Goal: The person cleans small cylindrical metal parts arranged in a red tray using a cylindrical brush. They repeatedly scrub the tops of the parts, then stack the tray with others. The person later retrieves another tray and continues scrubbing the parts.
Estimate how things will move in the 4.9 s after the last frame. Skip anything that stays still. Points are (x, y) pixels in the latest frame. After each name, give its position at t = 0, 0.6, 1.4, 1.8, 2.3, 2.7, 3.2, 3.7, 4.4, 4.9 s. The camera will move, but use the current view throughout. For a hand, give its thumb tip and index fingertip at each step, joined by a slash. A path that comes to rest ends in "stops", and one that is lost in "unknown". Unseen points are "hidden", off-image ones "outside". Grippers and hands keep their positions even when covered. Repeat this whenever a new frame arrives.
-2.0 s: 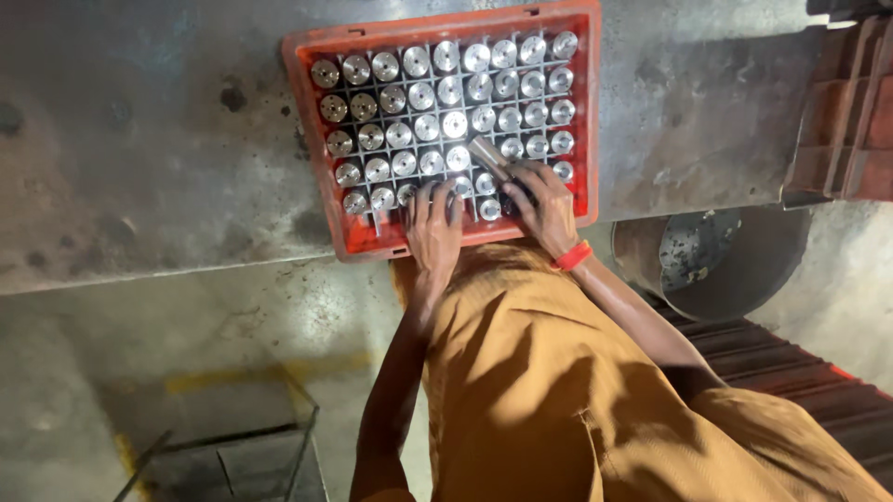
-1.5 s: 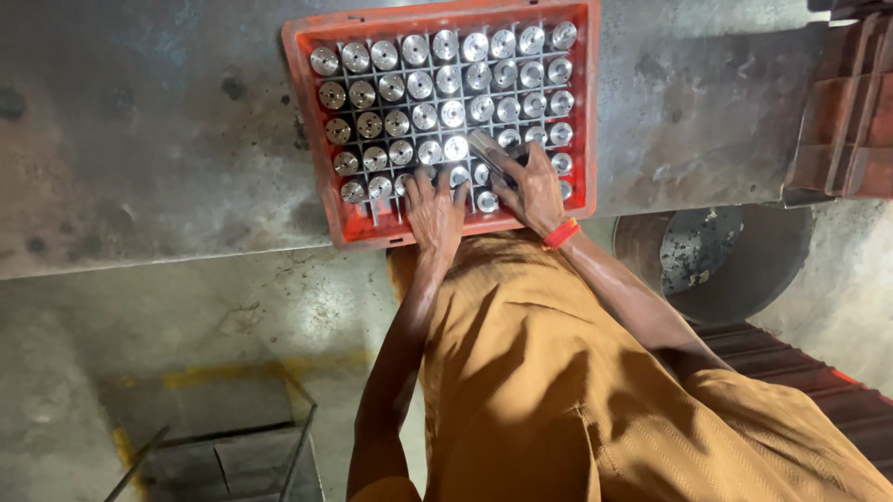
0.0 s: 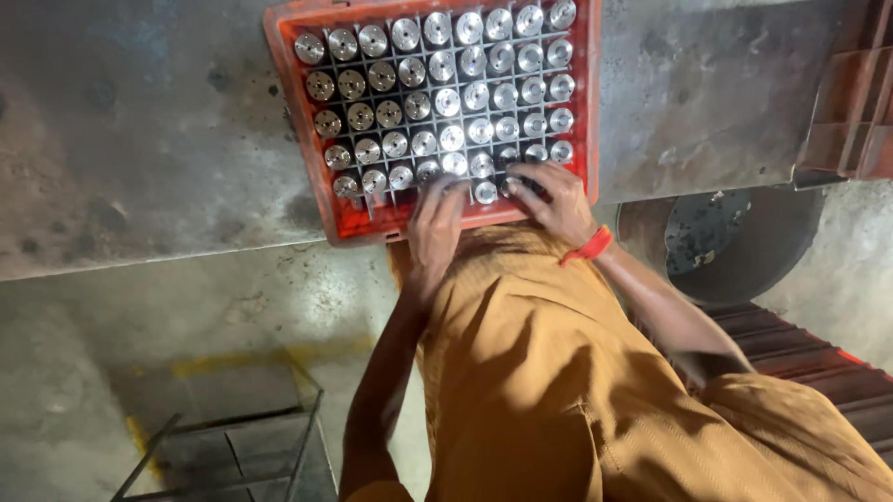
steel cylindrical part: hidden hidden hidden hidden (604, 172) (559, 173) hidden hidden hidden (556, 180)
steel cylindrical part: hidden (512, 183) (530, 186) stops
steel cylindrical part: (561, 152) (561, 152) (561, 152) (561, 152) (561, 152) (561, 152) (559, 166) (558, 177) (554, 162) (551, 151)
steel cylindrical part: (561, 120) (561, 120) (561, 120) (561, 120) (561, 120) (561, 120) (561, 120) (561, 120) (580, 120) (592, 120)
left hand: (464, 192)/(467, 180) (478, 199)/(479, 176) (485, 202)/(484, 190) (515, 184)/(521, 165) (524, 163)/(522, 156) (525, 206)/(535, 190) (502, 168)/(480, 149) (477, 128)/(498, 150) (496, 144)/(477, 124) (452, 111)/(446, 96)
right hand: (511, 188)/(511, 168) (517, 196)/(515, 173) (544, 194)/(534, 177) (560, 188)/(549, 174) (629, 132)/(614, 125) (559, 206)/(556, 174) (522, 163)/(525, 151) (581, 140)/(565, 126) (530, 141)/(530, 123) (596, 107)/(591, 97)

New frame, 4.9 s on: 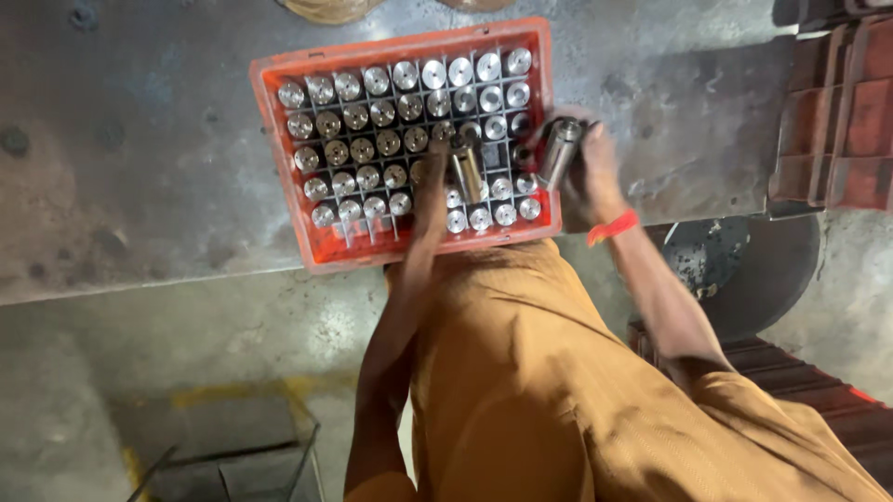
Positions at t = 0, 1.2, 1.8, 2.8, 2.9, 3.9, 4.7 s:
steel cylindrical part: (558, 153) (524, 154) hidden hidden hidden hidden (530, 182)
steel cylindrical part: (520, 124) (523, 125) (503, 126) hidden hidden (520, 125) (520, 125)
steel cylindrical part: (518, 95) (518, 95) (518, 95) (518, 95) (518, 95) (518, 95) (493, 86)
left hand: (433, 147)/(429, 133) (467, 136)/(457, 126) (458, 146)/(469, 125) (479, 98)/(457, 90) (480, 84)/(461, 75) (501, 104)/(496, 98) (488, 67)/(495, 84)
right hand: (564, 141)/(560, 133) (538, 109)/(563, 84) (516, 139)/(521, 116) (484, 101)/(504, 60) (482, 97)/(502, 58) (520, 141)/(536, 111) (542, 136)/(541, 118)

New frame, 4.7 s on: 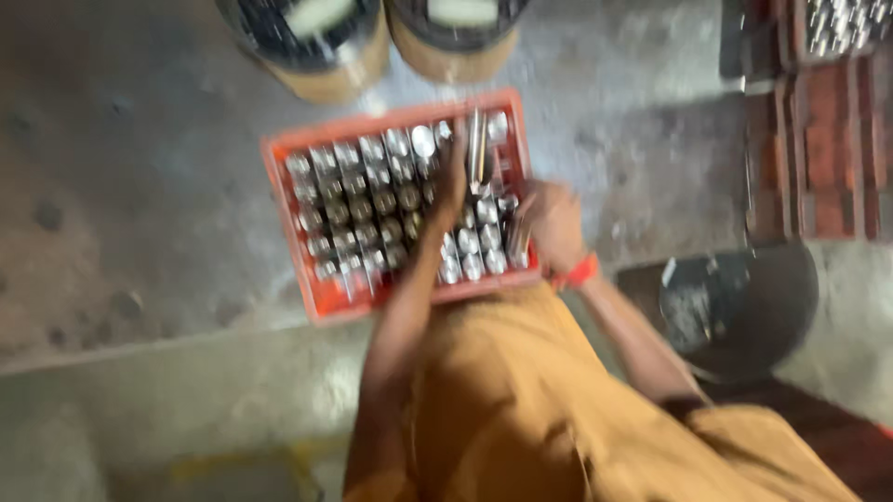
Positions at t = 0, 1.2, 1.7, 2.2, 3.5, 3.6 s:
steel cylindrical part: (520, 230) (509, 189) hidden hidden (510, 206) (510, 206)
steel cylindrical part: (477, 146) (500, 136) (500, 153) stops
left hand: (473, 131)/(481, 145) (503, 152)/(505, 139) (493, 150)/(499, 136) (520, 208)/(504, 198) (306, 242)/(265, 247) (306, 233)/(266, 234)
right hand: (528, 187)/(525, 171) (514, 218)/(522, 194) (515, 205)/(519, 181) (508, 240)/(515, 217) (496, 214)/(527, 170) (445, 206)/(465, 162)

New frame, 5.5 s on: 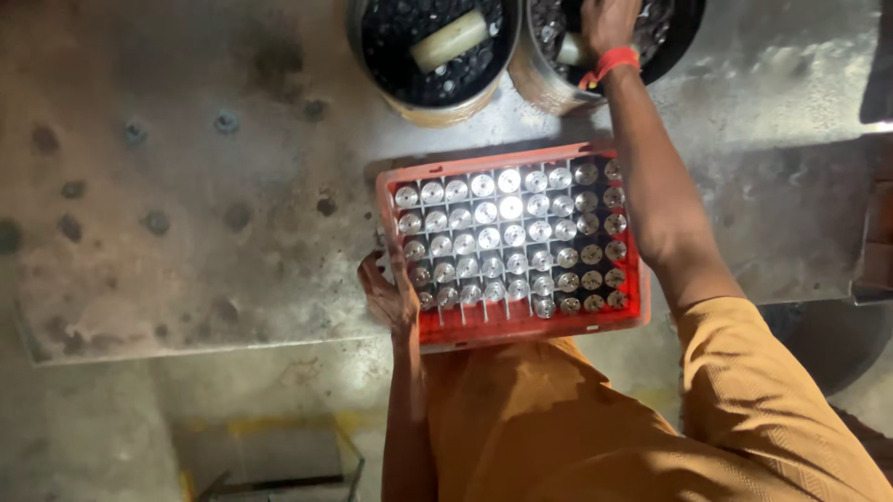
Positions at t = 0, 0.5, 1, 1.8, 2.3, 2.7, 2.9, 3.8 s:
handful of small black caps: hidden hidden (647, 78) (475, 303) (437, 331) (436, 320) (456, 310) (482, 316)
left hand: (396, 254)/(380, 253) (397, 253)/(384, 250) (396, 264)/(384, 254) (460, 290)/(475, 280) (411, 323)/(422, 309) (434, 304)/(430, 293) (443, 293)/(446, 288) (469, 296)/(474, 285)

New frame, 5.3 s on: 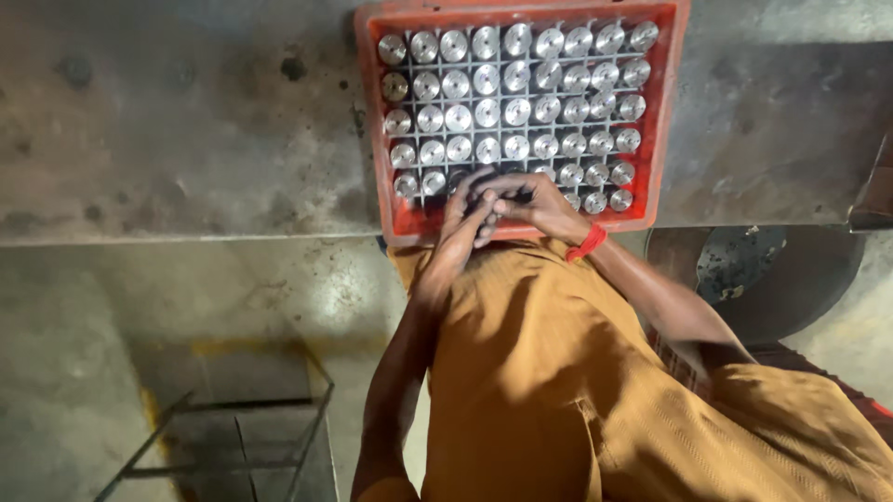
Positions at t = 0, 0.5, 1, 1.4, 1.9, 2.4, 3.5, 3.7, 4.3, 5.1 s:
handful of small black caps: (481, 216) (464, 209) (486, 206) (486, 210) (497, 210) (488, 206) (519, 203) (521, 207) (539, 216) (521, 206)
left hand: (482, 194)/(482, 180) (460, 185)/(470, 178) (480, 181)/(495, 183) (486, 186)/(498, 190) (499, 181)/(505, 190) (490, 177)/(496, 182) (529, 190)/(535, 172) (527, 186)/(536, 178) (551, 199)/(555, 185) (534, 187)/(542, 179)
right hand: (495, 203)/(486, 190) (511, 179)/(517, 175) (543, 201)/(546, 188) (536, 205)/(541, 194) (548, 187)/(550, 177) (534, 182)/(543, 170) (556, 192)/(552, 171) (570, 199)/(572, 182) (566, 205)/(558, 189) (577, 176)/(584, 160)

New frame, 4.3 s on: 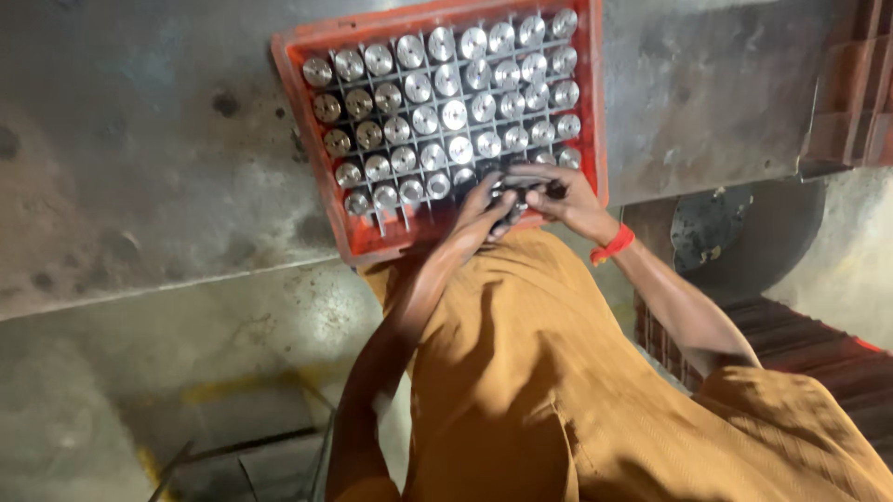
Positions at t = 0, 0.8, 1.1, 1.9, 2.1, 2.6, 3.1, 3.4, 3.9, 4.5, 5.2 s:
handful of small black caps: (502, 212) (484, 205) (493, 215) (454, 224) (441, 224) (428, 224) (438, 217) (459, 172) (461, 209) (468, 208) (468, 218)
left hand: (511, 194)/(514, 180) (493, 185)/(501, 175) (501, 189)/(499, 178) (451, 197)/(457, 195) (436, 197)/(445, 195) (416, 202)/(428, 198) (428, 192)/(437, 191) (439, 165)/(465, 151) (451, 175)/(466, 188) (474, 186)/(482, 166) (464, 183)/(475, 194)
right hand: (525, 198)/(516, 183) (533, 168)/(537, 150) (538, 198)/(536, 185) unknown

